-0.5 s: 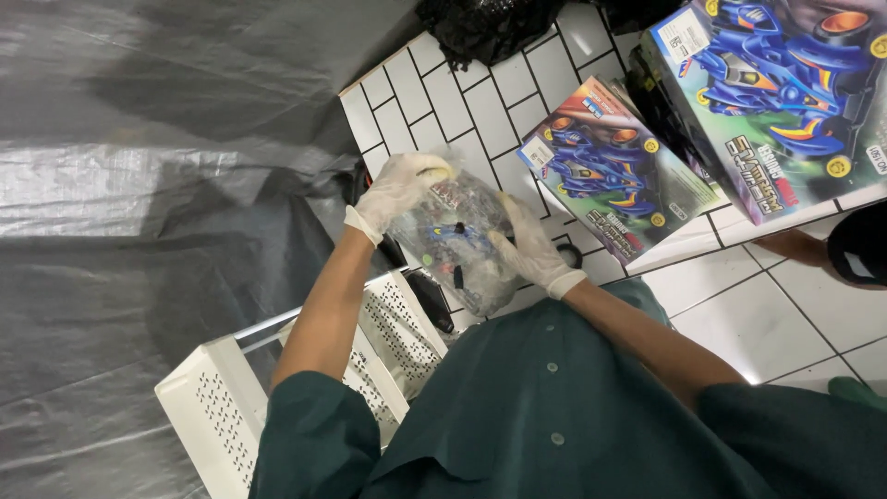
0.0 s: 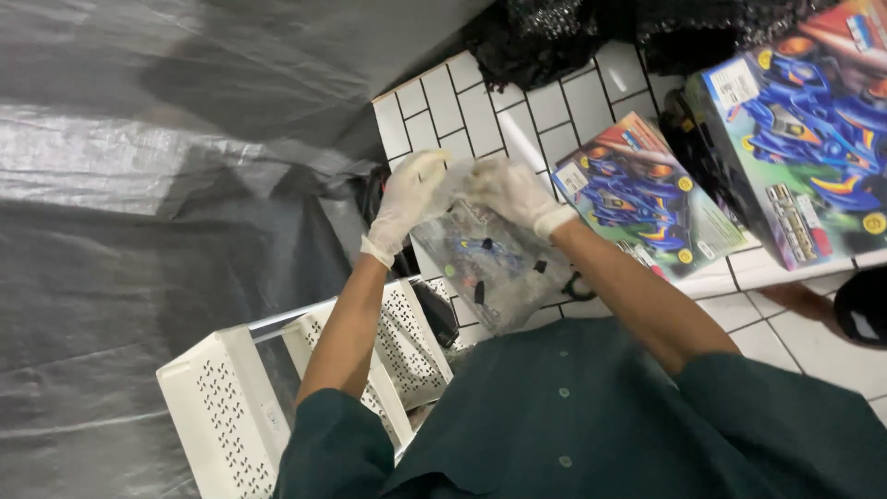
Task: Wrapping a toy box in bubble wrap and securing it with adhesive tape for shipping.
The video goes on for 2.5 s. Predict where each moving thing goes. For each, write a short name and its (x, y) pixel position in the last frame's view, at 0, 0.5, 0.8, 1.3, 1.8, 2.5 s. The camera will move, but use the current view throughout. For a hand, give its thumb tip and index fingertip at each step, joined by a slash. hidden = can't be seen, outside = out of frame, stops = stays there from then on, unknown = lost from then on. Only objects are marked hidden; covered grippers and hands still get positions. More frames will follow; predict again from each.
left hand: (448, 171)/(448, 158) (460, 174)/(460, 163) (454, 226)/(441, 180) (473, 231)/(464, 209) (490, 228)/(480, 214) (495, 231)/(485, 227)
right hand: (467, 200)/(464, 188) (491, 219)/(483, 217) (489, 222)/(481, 222) (492, 219)/(486, 228) (501, 218)/(485, 218) (493, 193)/(484, 182)

